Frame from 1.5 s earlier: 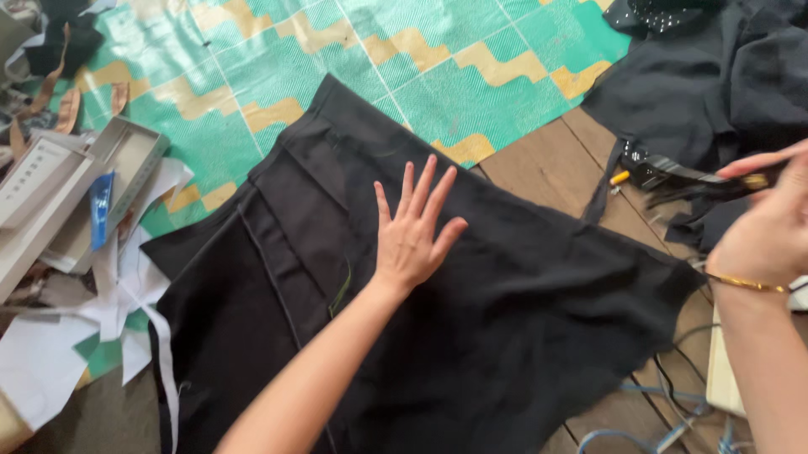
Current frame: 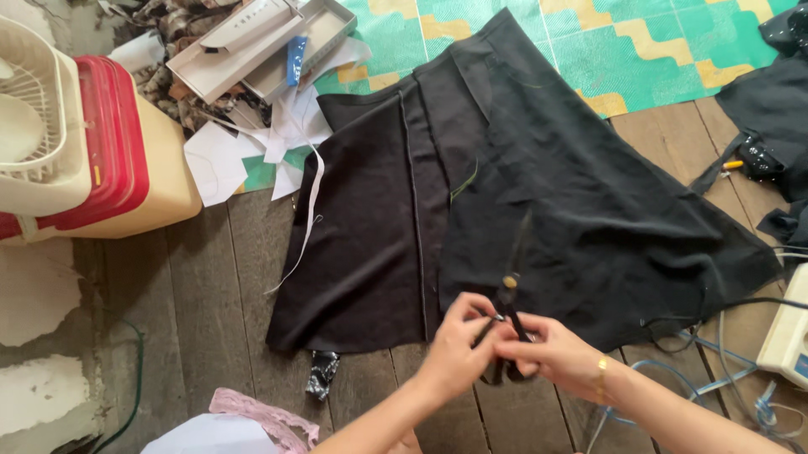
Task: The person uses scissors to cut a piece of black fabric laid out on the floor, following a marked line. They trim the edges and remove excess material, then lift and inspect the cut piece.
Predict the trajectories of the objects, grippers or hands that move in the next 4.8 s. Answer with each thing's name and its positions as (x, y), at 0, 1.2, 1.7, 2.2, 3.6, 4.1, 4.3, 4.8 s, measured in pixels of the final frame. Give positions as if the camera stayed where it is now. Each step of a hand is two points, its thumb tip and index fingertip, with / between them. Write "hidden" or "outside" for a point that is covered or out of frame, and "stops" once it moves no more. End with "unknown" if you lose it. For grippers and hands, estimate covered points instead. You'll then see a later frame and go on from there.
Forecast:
black-handled tailor's scissors: (509, 293) (577, 420) (530, 447) (509, 403) (508, 401) (505, 370) stops
black fabric panel with chalk marks: (587, 221) (577, 237) (584, 236) (586, 227) (591, 224) (600, 220) stops
left hand: (504, 330)/(510, 327) (465, 334)/(461, 331) (562, 358)/(569, 340) (465, 353)/(463, 330) (509, 240)/(505, 234) (479, 344)/(473, 322) (483, 341)/(482, 336) (459, 279)/(483, 260)
right hand: (500, 345)/(490, 323) outside/(615, 433) (563, 442)/(577, 422) (520, 437)/(525, 425) (510, 437)/(515, 445) (515, 408)/(511, 425) stops

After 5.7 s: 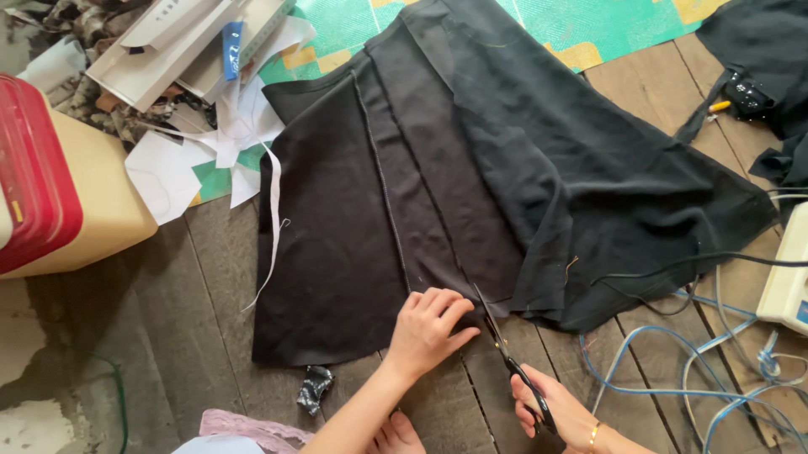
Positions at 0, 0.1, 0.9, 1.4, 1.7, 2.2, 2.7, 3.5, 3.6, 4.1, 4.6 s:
black-handled tailor's scissors: (501, 344) (501, 346) (501, 349) (491, 330) (489, 322) (487, 316) (483, 300) (478, 284) (475, 277) stops
left hand: (471, 329)/(467, 309) (471, 320)/(471, 313) (468, 320)/(467, 318) (469, 325)/(469, 319) (458, 303)/(460, 280) (460, 292)/(459, 267) (457, 290)/(460, 264) (457, 290)/(460, 264) (457, 290)/(460, 264) (457, 292)/(460, 266) (455, 295)/(457, 279)
right hand: (512, 381)/(517, 396) (512, 381)/(518, 400) (509, 388)/(511, 395) (498, 370)/(508, 385) (498, 359)/(503, 376) (497, 350)/(501, 369) (495, 332)/(499, 352) (488, 314)/(495, 333) (485, 310)/(491, 326) (484, 295)/(488, 324) (488, 293)/(491, 325)

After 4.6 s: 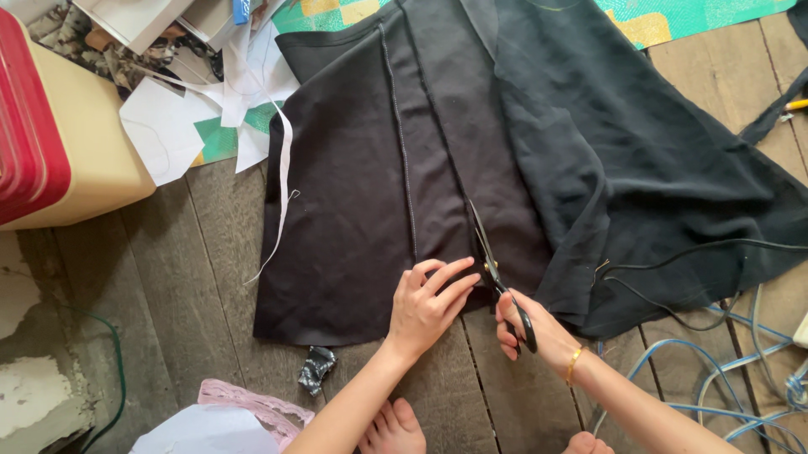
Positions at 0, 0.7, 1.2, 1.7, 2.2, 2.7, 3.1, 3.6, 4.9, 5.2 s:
black-handled tailor's scissors: (491, 266) (485, 256) (485, 256) (481, 235) (478, 236) (478, 246) (480, 248) (475, 215) (475, 219) (568, 230)
left hand: (468, 291)/(474, 275) (469, 292)/(472, 279) (468, 292)/(471, 281) (468, 294)/(471, 281) (466, 292)/(471, 280) (455, 242)/(449, 197) (453, 241)/(453, 202) (451, 239)/(449, 219) (460, 254)/(450, 218) (450, 266)/(437, 215)
right hand: (505, 293)/(501, 322) (494, 282)/(494, 310) (492, 285)/(495, 309) (493, 255)/(488, 290) (483, 261)/(486, 289) (494, 267)/(486, 302) (494, 269)/(494, 303) (490, 234)/(480, 269) (481, 242)/(487, 273) (553, 267)/(548, 282)

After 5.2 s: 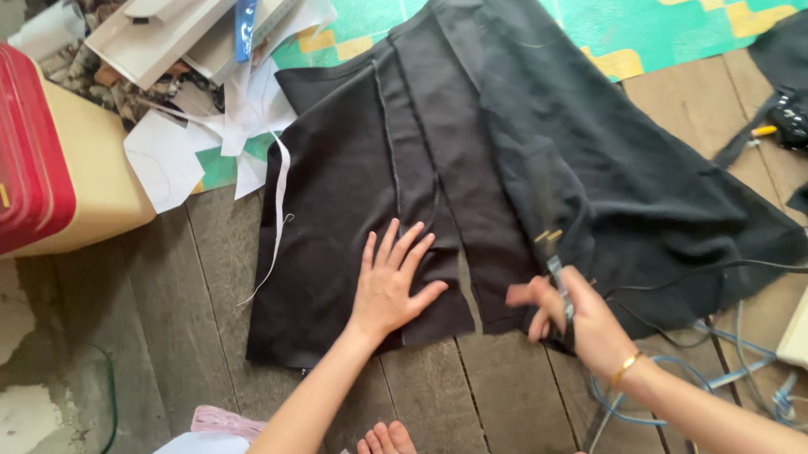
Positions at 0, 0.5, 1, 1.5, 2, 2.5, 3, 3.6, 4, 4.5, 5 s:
black-handled tailor's scissors: (550, 246) outside outside outside (726, 253) (721, 251) (719, 250) (719, 246) (723, 243) (741, 239) (776, 223)
black seamed skirt: (383, 202) (380, 170) (373, 151) stops
black fabric panel with chalk marks: (615, 199) (615, 199) (610, 209) (625, 209) (603, 200) (611, 213) (598, 224) (597, 218) stops
left hand: (443, 285)/(429, 237) (351, 185)/(359, 163) (562, 297)/(591, 295) (500, 302)/(513, 297) (499, 324)/(528, 310) (490, 360)/(495, 348) (461, 220)/(451, 194) (451, 206)/(428, 169) (448, 180)/(425, 158) (449, 176)/(429, 166) (458, 173)/(434, 162)
right hand: (538, 281)/(536, 297) (773, 210)/(774, 231) (751, 233)/(759, 249) (807, 265)/outside (694, 291)/(718, 293) (691, 290)/(721, 296) (691, 290)/(723, 297) (691, 286)/(727, 293) (695, 284)/(727, 292) (708, 276)/(734, 288) (735, 264)/(759, 278)

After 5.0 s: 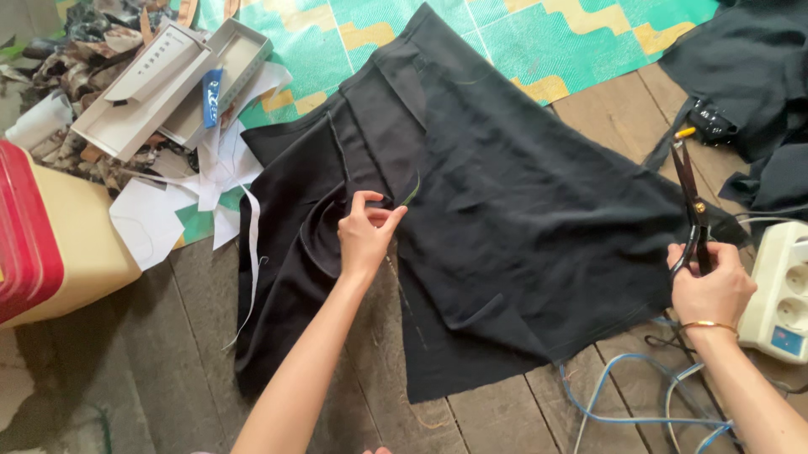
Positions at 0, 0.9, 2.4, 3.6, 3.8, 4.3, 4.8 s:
black-handled tailor's scissors: (697, 209) (697, 193) (694, 186) (407, 293) (393, 286) (388, 277) (406, 244)
black fabric panel with chalk marks: (537, 224) (522, 216) (537, 225) stops
left hand: (402, 204)/(381, 198) (477, 57)/(478, 61) (528, 111)/(517, 63) (372, 223)/(367, 208) (371, 220)/(365, 208) (375, 221)/(378, 211) (374, 221)/(372, 214)
right hand: (673, 252)/(698, 262) (656, 218)/(673, 227) (656, 216)/(670, 226) (405, 313)/(415, 348) (399, 301)/(396, 340) (400, 293)/(380, 327) (417, 254)/(419, 293)

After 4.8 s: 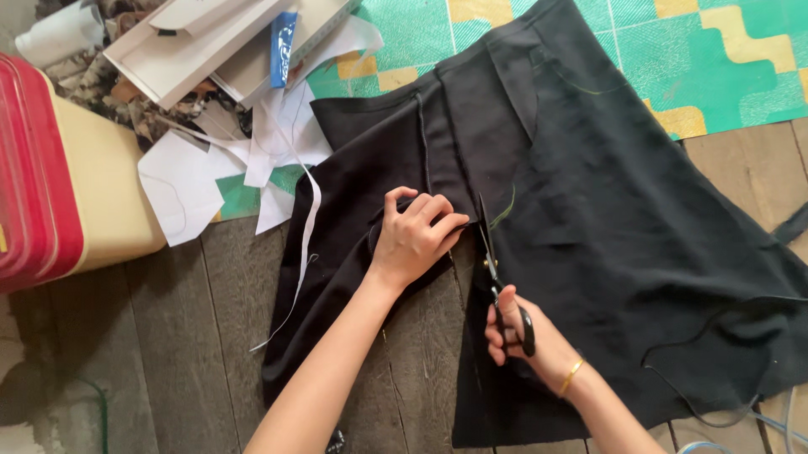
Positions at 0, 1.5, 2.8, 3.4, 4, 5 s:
black-handled tailor's scissors: (491, 265) (485, 272) (510, 309) (487, 279) (491, 271) (482, 255)
left hand: (460, 229)/(461, 221) (448, 236)/(471, 228) (480, 230)/(453, 219) (470, 242)/(454, 219) (463, 224)/(459, 217) (463, 230)/(459, 223)
right hand: (511, 286)/(492, 322) (503, 294)/(484, 331) (517, 343)/(508, 371) (522, 286)/(502, 341) (519, 286)/(503, 331) (499, 276)/(483, 312)

